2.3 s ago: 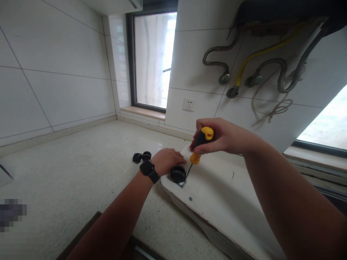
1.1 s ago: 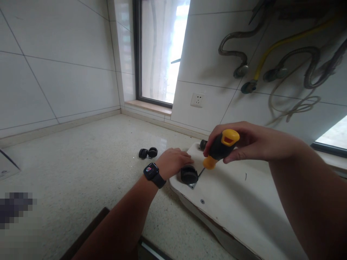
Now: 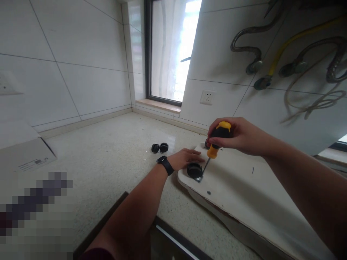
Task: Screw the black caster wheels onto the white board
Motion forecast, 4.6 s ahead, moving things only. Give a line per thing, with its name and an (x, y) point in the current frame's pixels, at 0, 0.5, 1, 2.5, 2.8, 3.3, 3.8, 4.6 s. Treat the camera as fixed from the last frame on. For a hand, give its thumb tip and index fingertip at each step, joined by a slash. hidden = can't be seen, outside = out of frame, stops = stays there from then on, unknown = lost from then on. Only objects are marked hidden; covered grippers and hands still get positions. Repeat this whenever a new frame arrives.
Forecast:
yellow and black screwdriver: (216, 142) (229, 147) (239, 148) (247, 150) stops
right hand: (210, 144)/(210, 138) (223, 137)/(230, 131) (226, 135)/(238, 133) (247, 149)/(250, 119) (242, 154)/(249, 125) (244, 148)/(247, 122) (256, 148)/(252, 121) (243, 152)/(247, 123)

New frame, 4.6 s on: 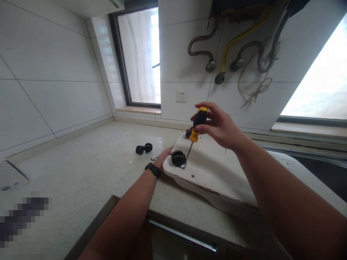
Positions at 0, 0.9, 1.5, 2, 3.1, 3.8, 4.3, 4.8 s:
yellow and black screwdriver: (197, 129) (194, 128) (197, 127) (242, 133) (240, 145) (266, 203) (263, 211) (278, 231)
small metal screw: hidden hidden hidden hidden hidden (151, 160) (155, 158) (193, 220)
left hand: (177, 150)/(183, 148) (177, 152)/(182, 149) (178, 151)/(184, 148) (181, 154)/(186, 151) (152, 159)/(152, 160) (149, 160)/(150, 161) (154, 162)/(156, 159) (190, 220)/(183, 235)
right hand: (194, 129)/(195, 108) (196, 123)/(195, 104) (192, 122)/(199, 106) (257, 125)/(267, 125) (252, 144)/(278, 137) (282, 205)/(297, 204) (283, 212)/(301, 213) (312, 241)/(325, 233)

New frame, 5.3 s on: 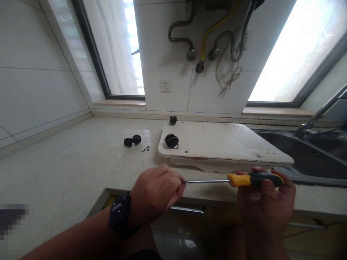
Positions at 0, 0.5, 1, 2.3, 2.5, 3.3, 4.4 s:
yellow and black screwdriver: (247, 180) (250, 185) (245, 183) (231, 126) (210, 117) (195, 115) (177, 109)
small metal screw: (184, 182) hidden hidden (181, 144) (173, 144) (172, 144) (170, 146)
left hand: (183, 183)/(178, 192) (179, 180)/(179, 190) (177, 178)/(182, 179) (160, 161)/(164, 149) (161, 162)/(168, 148) (165, 159)/(166, 142) (165, 163)/(161, 144)
right hand: (262, 178)/(277, 174) (257, 186)/(292, 183) (253, 183)/(278, 178) (233, 121)/(259, 105) (211, 114)/(229, 92) (191, 112)/(200, 90) (176, 106)/(171, 84)

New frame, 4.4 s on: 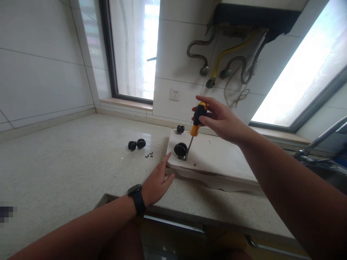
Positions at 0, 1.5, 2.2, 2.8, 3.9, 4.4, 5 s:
yellow and black screwdriver: (197, 123) (199, 125) (200, 125) (203, 124) (209, 126) stops
left hand: (173, 174)/(170, 153) (172, 175)/(172, 155) (171, 175)/(172, 156) (166, 175)/(171, 163) (207, 138)/(207, 138) (210, 140)/(206, 138) (209, 142)/(205, 138)
right hand: (198, 120)/(194, 98) (194, 121)/(195, 104) (199, 117)/(197, 101) (206, 118)/(202, 106) (216, 119)/(210, 104) (212, 118)/(206, 104) (214, 114)/(210, 106)

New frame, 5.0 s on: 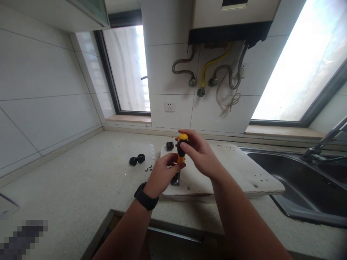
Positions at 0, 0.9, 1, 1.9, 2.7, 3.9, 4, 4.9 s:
small metal screw: hidden (177, 183) (177, 182) (171, 187) (169, 189) (173, 188) stops
right hand: (178, 145)/(179, 135) (184, 151)/(180, 131) (182, 152)/(181, 134) (175, 152)/(180, 135) (180, 153)/(182, 136) (179, 153)/(185, 138) (182, 152)/(183, 136) (182, 152)/(180, 135)

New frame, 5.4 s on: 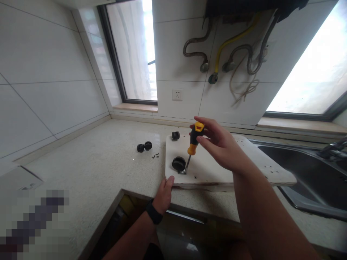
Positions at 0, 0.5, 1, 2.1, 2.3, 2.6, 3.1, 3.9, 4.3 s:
right hand: (197, 138)/(193, 118) (198, 134)/(197, 121) (192, 135)/(200, 126) (193, 137)/(194, 123) (193, 134)/(199, 125) (196, 139)/(191, 120) (199, 138)/(192, 118) (196, 138)/(193, 118) (192, 138)/(195, 122)

